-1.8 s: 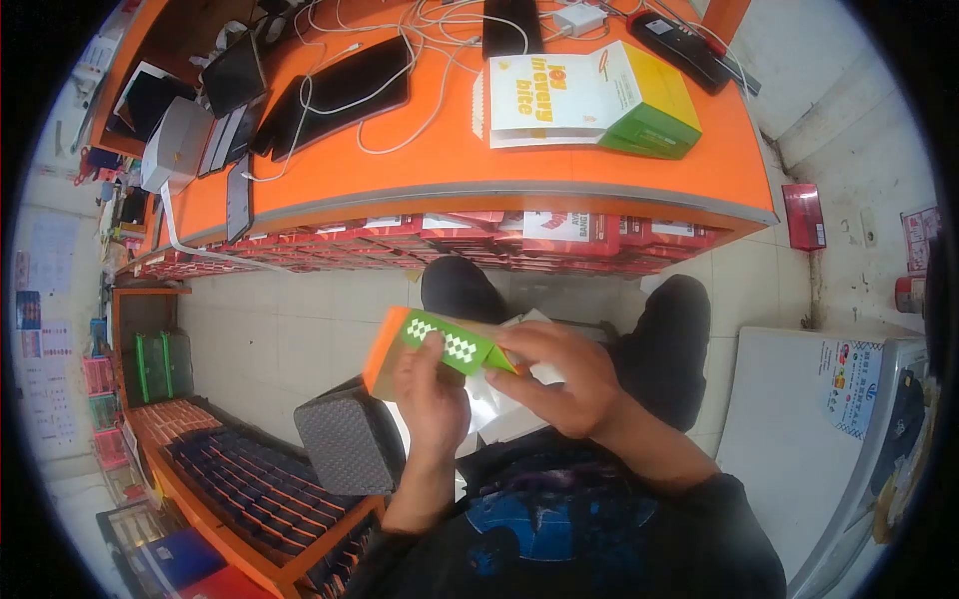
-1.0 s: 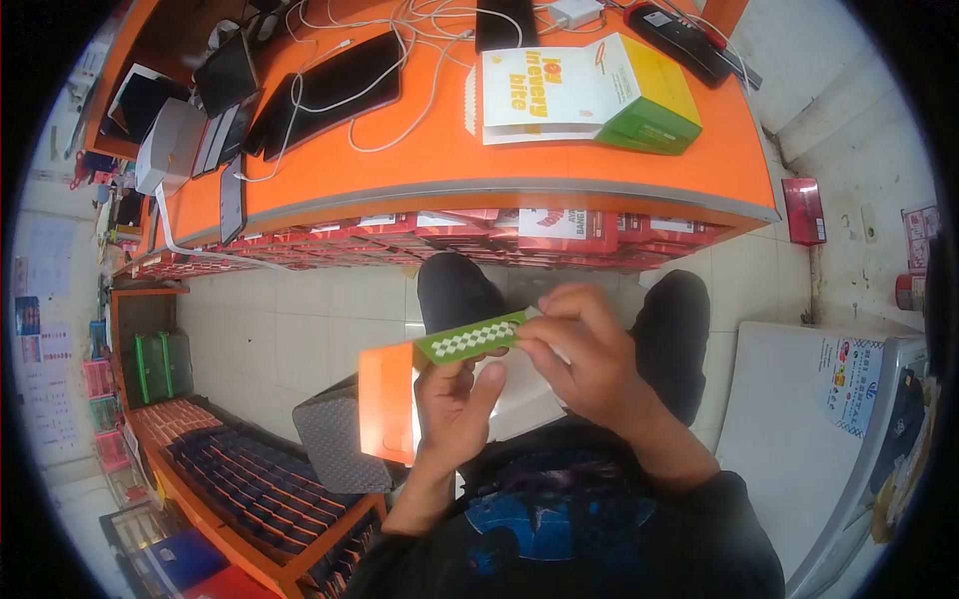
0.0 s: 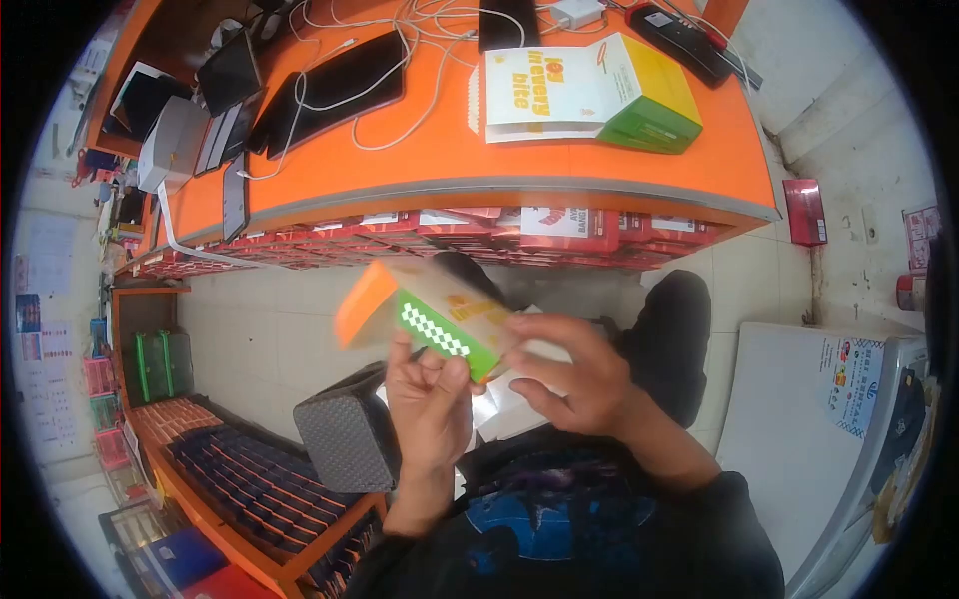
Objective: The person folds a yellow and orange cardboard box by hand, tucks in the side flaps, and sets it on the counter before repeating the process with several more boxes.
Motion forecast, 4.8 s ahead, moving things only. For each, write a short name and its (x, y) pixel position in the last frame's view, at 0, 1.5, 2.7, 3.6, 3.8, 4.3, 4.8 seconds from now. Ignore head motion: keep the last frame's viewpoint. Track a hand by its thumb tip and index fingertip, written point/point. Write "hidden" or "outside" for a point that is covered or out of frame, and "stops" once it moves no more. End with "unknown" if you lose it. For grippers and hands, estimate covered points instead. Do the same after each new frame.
printed yellow and orange cardboard box: (445, 314) (542, 336) (580, 73) (563, 113) (567, 113) (581, 99) (581, 99)
printed yellow and orange cardboard box: (502, 410) (502, 410) (502, 410) (502, 410) (502, 410) (463, 390) (489, 376)
left hand: (459, 365)/(446, 329) (515, 340)/(514, 350) (502, 310)/(463, 254) (535, 134)/(505, 79) (542, 141)/(506, 78) (551, 407)/(534, 372) (515, 394)/(511, 393)
right hand: (521, 382)/(507, 357) (569, 292)/(588, 319) (564, 112)/(611, 58) (590, 118)/(595, 69) (589, 121)/(603, 69) (637, 224)/(663, 163) (578, 338)/(590, 296)

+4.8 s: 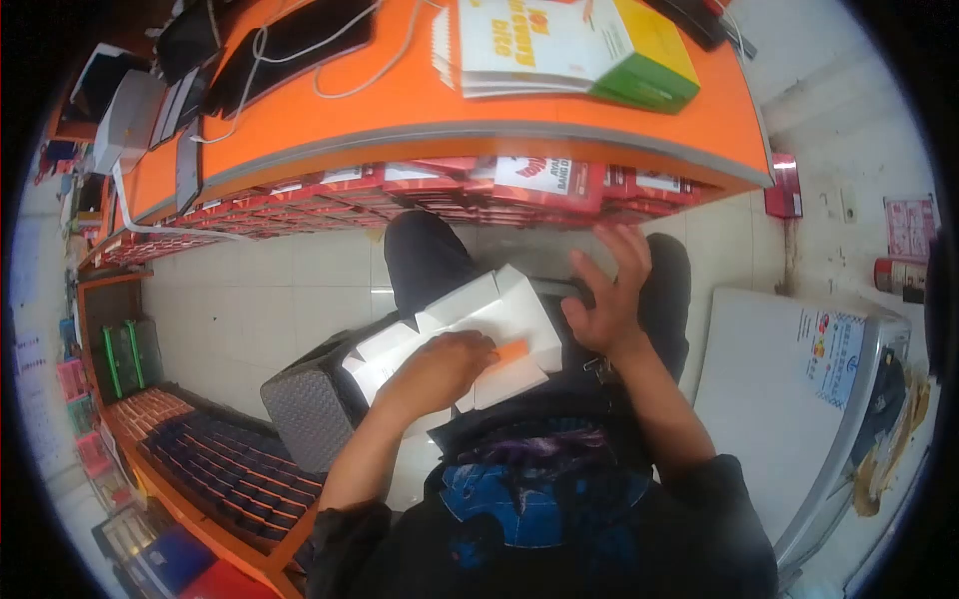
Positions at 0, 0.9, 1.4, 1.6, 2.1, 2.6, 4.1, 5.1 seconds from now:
printed yellow and orange cardboard box: (465, 341) (412, 296) (416, 282) (427, 251) (414, 289) (424, 279) (400, 259) (401, 247)
left hand: (493, 360)/(488, 359) (398, 364)/(385, 314) (463, 355)/(421, 312) (510, 384)/(453, 306) (485, 329)/(482, 305) (475, 325)/(485, 302) (362, 313)/(341, 308) (464, 317)/(439, 309)
right hand: (561, 298)/(575, 253) (490, 373)/(481, 371) (491, 373)/(499, 350) (509, 351)/(524, 321) (515, 342)/(504, 316) (506, 327)/(517, 301) (485, 321)/(486, 310) (489, 313)/(483, 287)

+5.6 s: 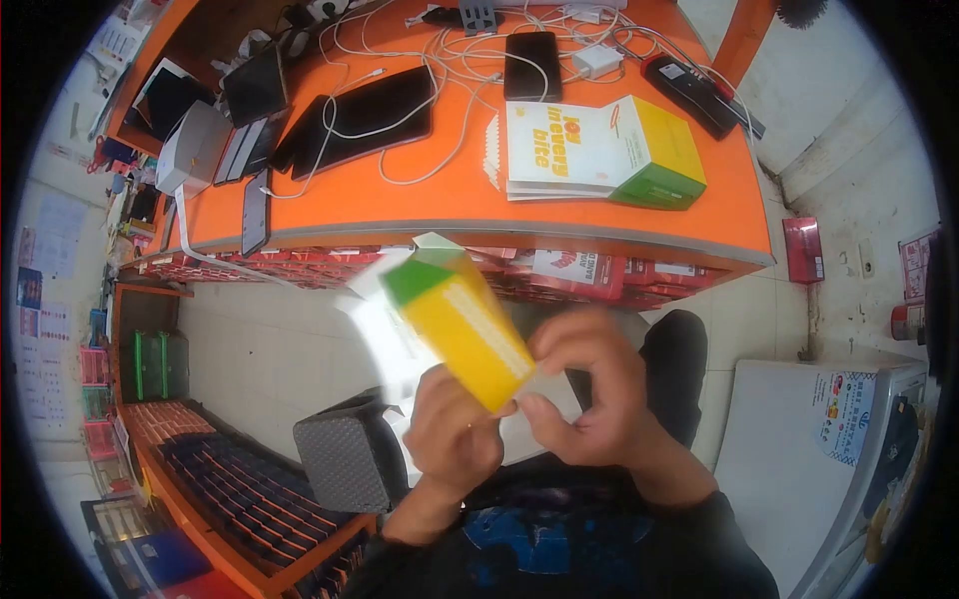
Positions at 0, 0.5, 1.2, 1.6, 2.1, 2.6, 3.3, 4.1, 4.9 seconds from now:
printed yellow and orange cardboard box: (442, 322) (447, 369) (457, 338) (440, 347) (427, 358) (446, 366) (404, 379) (444, 413) (462, 384)
left hand: (507, 391)/(495, 387) (438, 352)/(449, 328) (494, 389)/(498, 362) (499, 370)/(492, 351) (497, 378)/(487, 350) (386, 398)/(425, 350) (484, 363)/(467, 340) (462, 384)/(456, 373) (508, 398)/(489, 365)
right hand: (516, 391)/(529, 370) (523, 400)/(498, 398) (523, 384)/(524, 370) (523, 369)/(525, 356) (513, 387)/(515, 372) (527, 398)/(538, 390) (522, 371)/(523, 354) (520, 370)/(530, 358) (517, 375)/(530, 370)

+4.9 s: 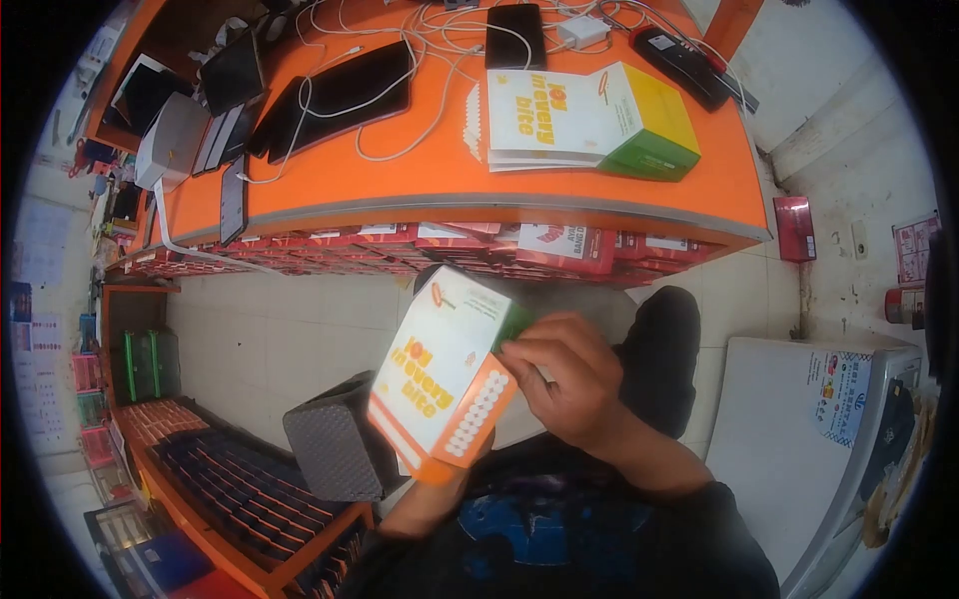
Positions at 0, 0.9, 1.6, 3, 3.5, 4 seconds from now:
printed yellow and orange cardboard box: (447, 367) (462, 326) (431, 359) (420, 346) (478, 308) (439, 360)
left hand: (496, 380)/(475, 346) (362, 342)/(366, 336) (470, 383)/(450, 381) (513, 390)/(497, 360) (458, 352)/(477, 322) (482, 366)/(485, 345)
right hand: (504, 356)/(517, 350) (522, 378)/(528, 317) (500, 393)/(507, 376) (507, 374)/(510, 340) (519, 377)/(515, 361) (514, 373)/(517, 352)

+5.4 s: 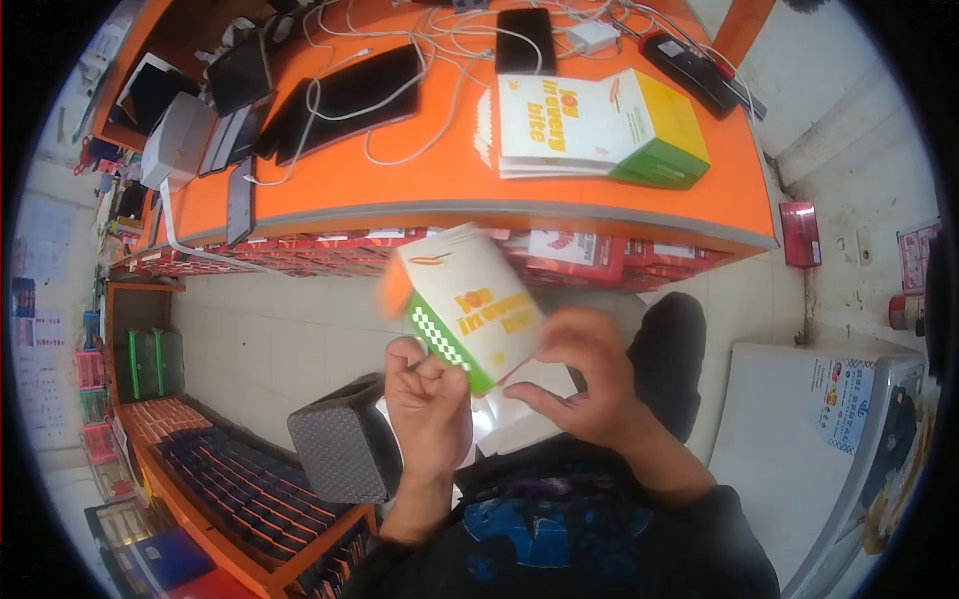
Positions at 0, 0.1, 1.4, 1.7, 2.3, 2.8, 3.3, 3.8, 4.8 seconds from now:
printed yellow and orange cardboard box: (468, 307) (482, 328) (515, 362) (531, 362) (785, 108) (599, 111) (580, 135) (580, 134) (591, 119)
printed yellow and orange cardboard box: (514, 416) (514, 416) (514, 416) (514, 416) (514, 416) (514, 416) (514, 416) (514, 416) (480, 393)
left hand: (456, 372)/(431, 358) (428, 390)/(406, 372) (477, 353)/(485, 345) (471, 372)/(479, 368) (556, 329)/(495, 245) (644, 289)/(654, 202) (525, 160)/(508, 109) (541, 157)/(522, 105) (510, 404)/(503, 399)
right hand: (525, 383)/(533, 357) (547, 369)/(546, 340) (546, 331)/(544, 304) (582, 302)/(550, 296) (737, 122)/(730, 119) (576, 182)/(607, 99) (598, 151)/(608, 94) (600, 152)/(626, 98) (588, 357)/(600, 316)

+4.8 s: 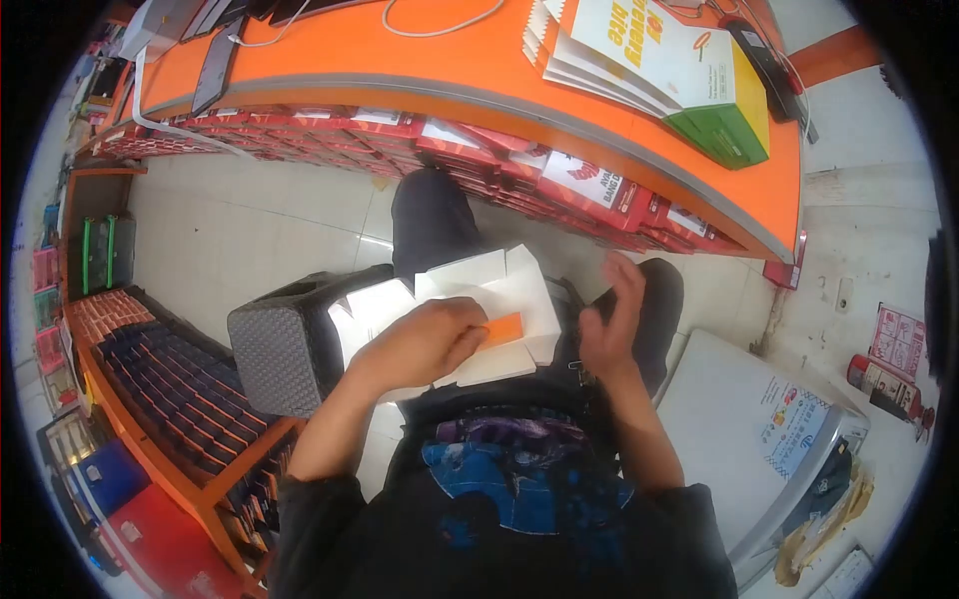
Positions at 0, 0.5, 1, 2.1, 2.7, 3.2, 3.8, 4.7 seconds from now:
printed yellow and orange cardboard box: (457, 322) (442, 251) (399, 253) (371, 261) (361, 259) (404, 218) (413, 216) (350, 250)
left hand: (483, 338)/(474, 331) (440, 322)/(423, 291) (455, 326)/(418, 270) (483, 307)/(495, 281) (482, 304)/(482, 278) (473, 297)/(478, 273) (486, 298)/(488, 273) (491, 304)/(497, 291)
right hand: (577, 305)/(601, 265) (459, 381)/(484, 348) (489, 356)/(500, 337) (523, 295)/(528, 279) (507, 307)/(505, 292) (500, 305)/(519, 279) (512, 306)/(526, 280) (507, 314)/(506, 301)

